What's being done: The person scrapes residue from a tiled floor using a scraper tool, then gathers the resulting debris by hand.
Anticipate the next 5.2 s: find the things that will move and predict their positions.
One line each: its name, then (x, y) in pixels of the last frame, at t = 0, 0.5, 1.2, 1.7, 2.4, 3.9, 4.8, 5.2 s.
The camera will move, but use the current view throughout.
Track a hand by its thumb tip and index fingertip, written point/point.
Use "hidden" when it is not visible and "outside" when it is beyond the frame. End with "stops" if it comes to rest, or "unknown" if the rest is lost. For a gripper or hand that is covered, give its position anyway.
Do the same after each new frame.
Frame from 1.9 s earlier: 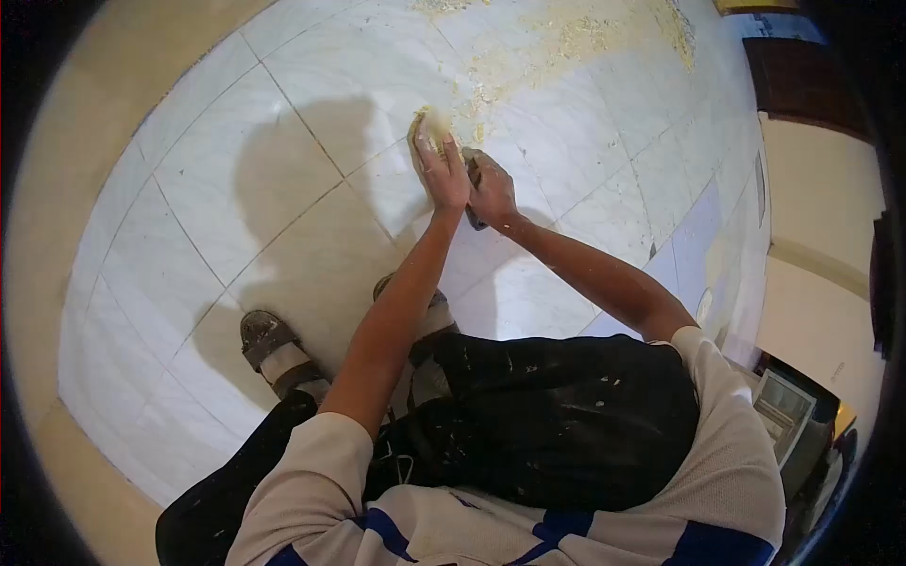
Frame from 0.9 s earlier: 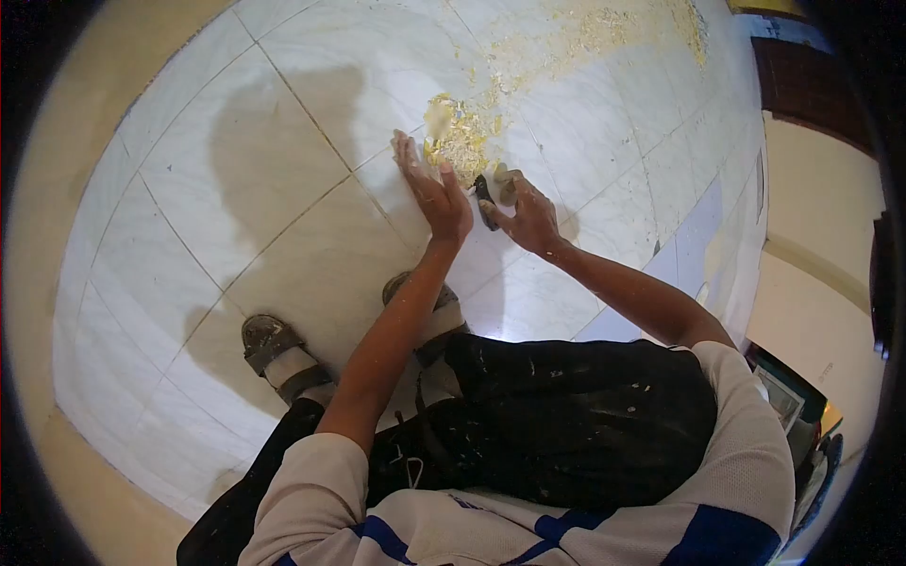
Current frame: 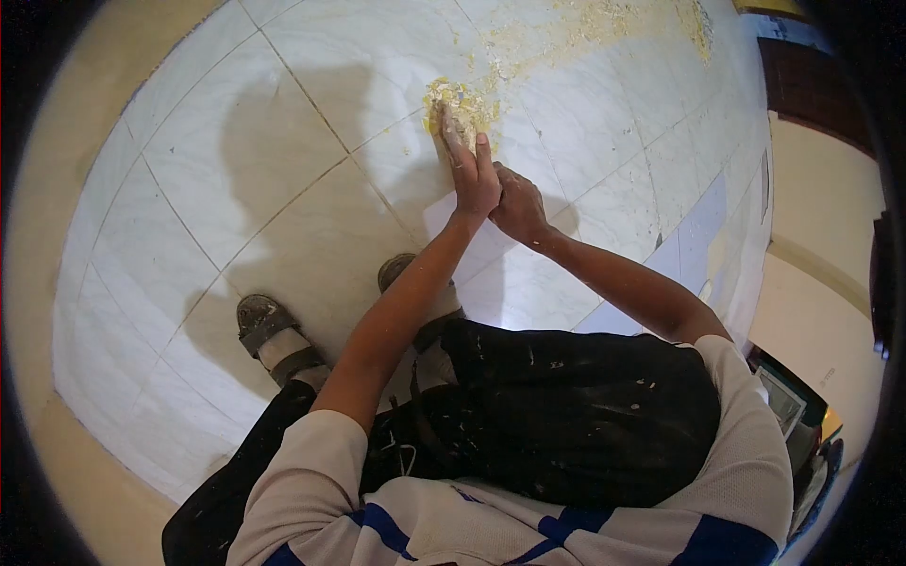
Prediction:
pile of yellow paint flakes: (462, 110) (461, 118) (462, 118) (465, 134) (464, 117) (474, 103) stops
left hand: (480, 133)/(446, 103) (425, 102)/(398, 82) (449, 89)/(455, 72) (452, 112)/(461, 89) (482, 123)/(456, 86) (486, 112)/(452, 80) (486, 110)/(457, 84) (484, 111)/(458, 84)
right hand: (485, 198)/(488, 175) (486, 153)/(505, 116) (456, 141)/(475, 82) (450, 165)/(467, 99) (452, 158)/(452, 119) (499, 96)/(506, 63) (503, 92)/(504, 68) (496, 99)/(496, 74)

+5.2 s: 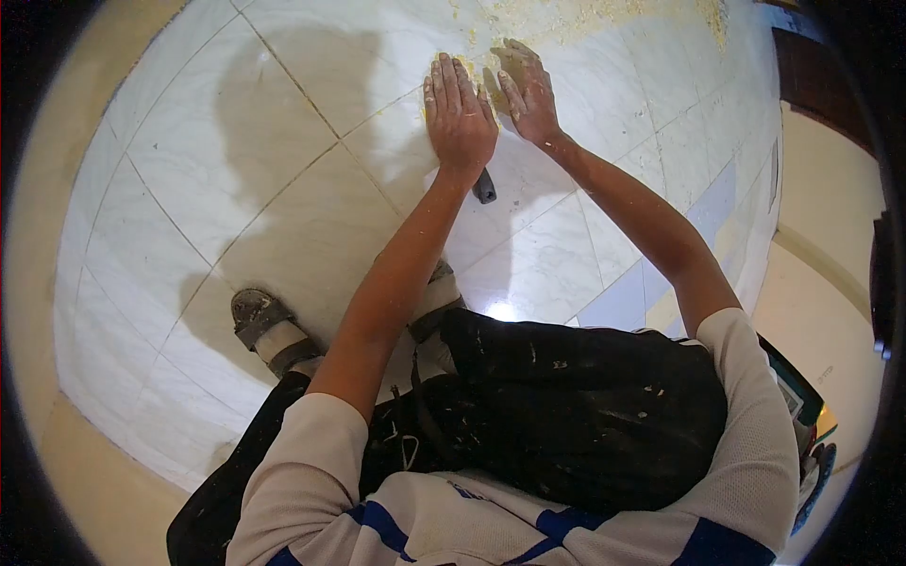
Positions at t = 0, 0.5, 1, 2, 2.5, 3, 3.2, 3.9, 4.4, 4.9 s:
pile of yellow paint flakes: (473, 82) (476, 84) (474, 80) (464, 77) (465, 98) (457, 79) (462, 73) (449, 101) (446, 100) (466, 86)
left hand: (485, 91)/(456, 61) (481, 96)/(456, 63) (487, 94)/(461, 59) (474, 84)/(454, 53) (443, 81)/(406, 58) (472, 89)/(442, 61) (482, 89)/(451, 62) (421, 96)/(400, 68) (430, 102)/(416, 71) (483, 93)/(446, 64)
right hand: (499, 77)/(500, 51) (492, 84)/(488, 56) (488, 76)/(482, 47) (478, 98)/(476, 62) (487, 84)/(504, 46) (464, 114)/(468, 70) (458, 123)/(460, 81) (449, 114)/(467, 65) (452, 105)/(466, 61) (502, 93)/(499, 57)

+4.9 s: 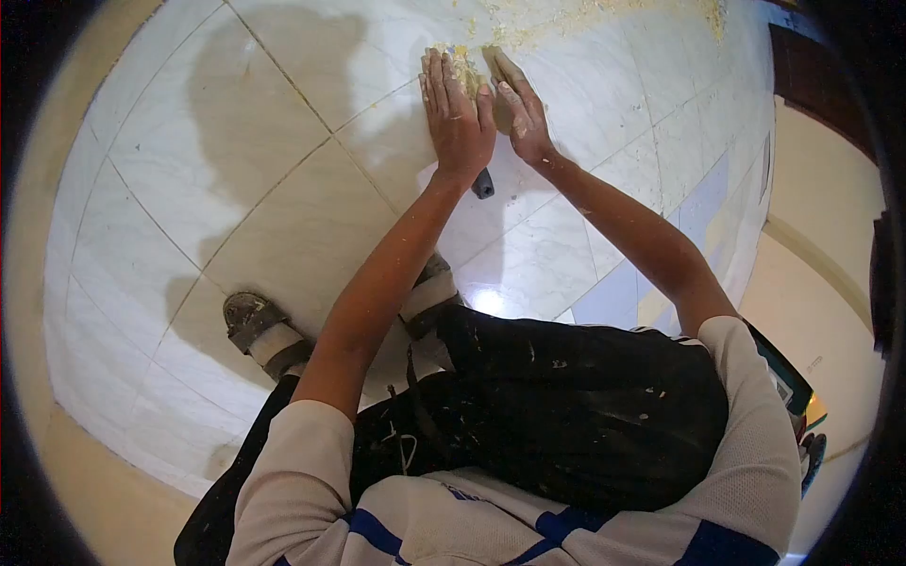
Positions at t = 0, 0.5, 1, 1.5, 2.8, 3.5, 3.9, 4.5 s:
metal scraper with black handle: (481, 178) (481, 178) (481, 178) (481, 178) (481, 178) (477, 159) (480, 163) (475, 149)
pile of yellow paint flakes: (466, 79) (476, 77) (464, 59) (472, 59) (462, 101) (462, 101) (462, 101) (459, 92)
left hand: (483, 86)/(444, 55) (497, 94)/(469, 58) (500, 94)/(471, 56) (498, 94)/(471, 57) (382, 114)/(345, 94) (380, 112)/(356, 104) (382, 112)/(356, 102) (380, 114)/(365, 108)
right hand: (503, 87)/(500, 49) (487, 95)/(489, 55) (479, 89)/(481, 50) (494, 94)/(494, 52) (469, 172)/(497, 156) (472, 170)/(494, 162) (470, 171)/(489, 168) (467, 162)/(487, 159)

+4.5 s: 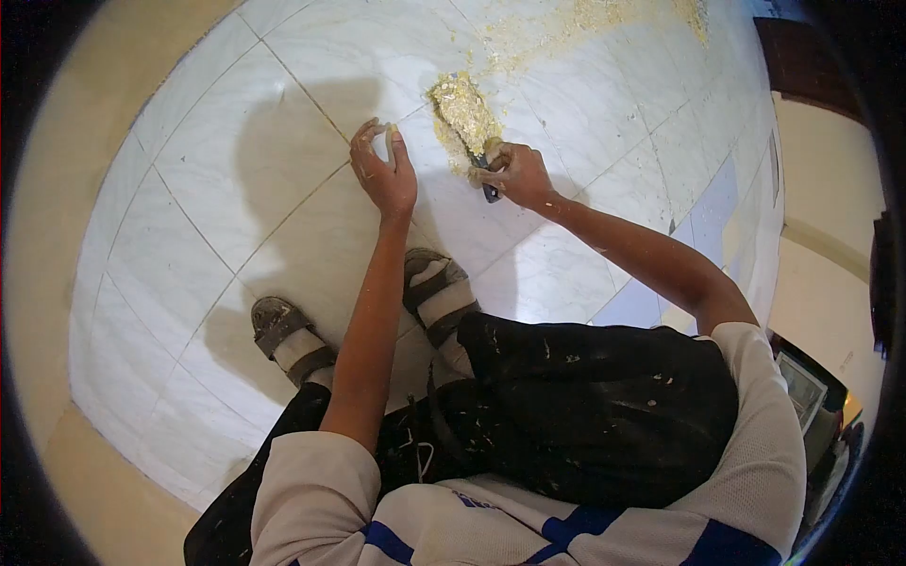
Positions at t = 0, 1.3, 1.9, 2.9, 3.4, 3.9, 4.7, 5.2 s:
metal scraper with black handle: (474, 151) (566, 91) (649, 45) (520, 210) (519, 178) (535, 140) (526, 147) (501, 154)
pile of yellow paint flakes: (463, 113) (466, 119) (466, 119) (466, 119) (489, 144) (476, 140) (477, 131) (471, 126)
left hand: (396, 132)/(382, 128) (396, 133)/(383, 125) (408, 135)/(394, 125) (451, 53)/(437, 37) (498, 132)/(505, 118) (440, 124)/(424, 102) (473, 134)/(428, 119) (482, 129)/(449, 109)
right hand: (474, 173)/(492, 171) (565, 111)/(575, 111) (652, 53)/(646, 54) (539, 218)/(531, 203) (537, 191)/(531, 172) (551, 172)/(552, 155) (525, 165)/(537, 166) (502, 182)/(510, 172)

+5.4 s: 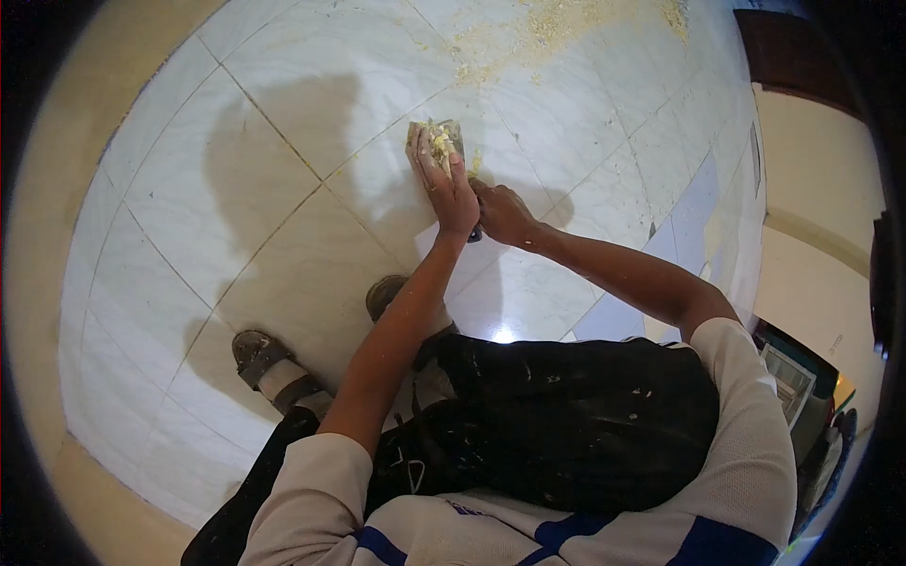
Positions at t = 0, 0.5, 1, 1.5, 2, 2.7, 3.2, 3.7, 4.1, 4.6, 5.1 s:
metal scraper with black handle: (460, 175) (471, 212) (475, 234) (473, 229) (459, 178) (656, 21) (553, 40) (520, 89) (492, 146) (486, 144) (534, 153)
pile of yellow paint flakes: (442, 143) (450, 141) (444, 135) (443, 128) (446, 143) (442, 155) (442, 155) (442, 155) (442, 155) (442, 155) (457, 165)
left hand: (451, 151)/(426, 127) (468, 148)/(443, 123) (481, 141)/(446, 119) (480, 137)/(451, 108) (411, 144)/(388, 105) (374, 160)/(365, 133) (369, 153)/(353, 135) (387, 110)/(377, 89) (430, 133)/(420, 103) (407, 122)/(402, 95) (445, 159)/(447, 138)
right hand: (469, 209)/(469, 190) (467, 209)/(463, 190) (476, 213)/(468, 213) (470, 208)/(462, 203) (460, 193)/(450, 194) (658, 21)/(646, 16) (563, 54)/(558, 62) (534, 102)/(539, 102) (505, 158)/(505, 147) (497, 159)/(495, 156) (548, 162)/(557, 164)

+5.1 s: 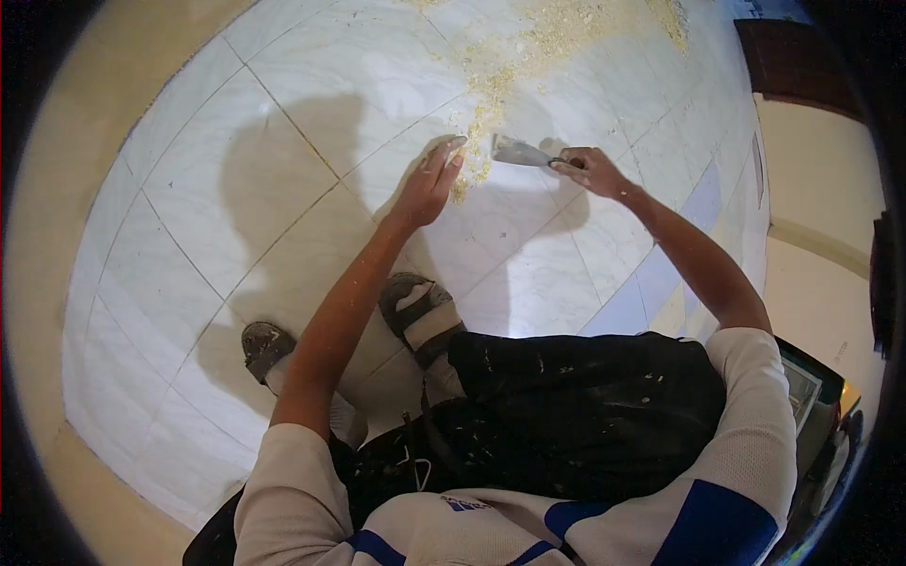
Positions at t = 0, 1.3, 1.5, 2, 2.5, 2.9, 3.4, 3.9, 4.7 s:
metal scraper with black handle: (541, 158) (487, 248) (473, 236) (489, 233) (532, 140) (608, 85) (537, 112) (542, 98) (438, 177)
pile of yellow paint flakes: (469, 167) (456, 183) (468, 156) (447, 183) (513, 100) (472, 132) stops
left hand: (458, 160)/(460, 141) (471, 145)/(473, 127) (480, 161)/(478, 138) (504, 190)/(489, 156) (494, 133)/(473, 82) (401, 138)/(378, 103) (447, 205)/(391, 159) (493, 174)/(432, 119) (202, 188)/(169, 213)
right hand: (554, 166)/(563, 169) (492, 251)/(490, 267) (473, 234)/(469, 254) (485, 224)/(477, 236) (549, 142)/(534, 152) (607, 78)/(595, 90) (536, 117)/(537, 130) (540, 103)/(537, 115) (457, 197)/(457, 181)

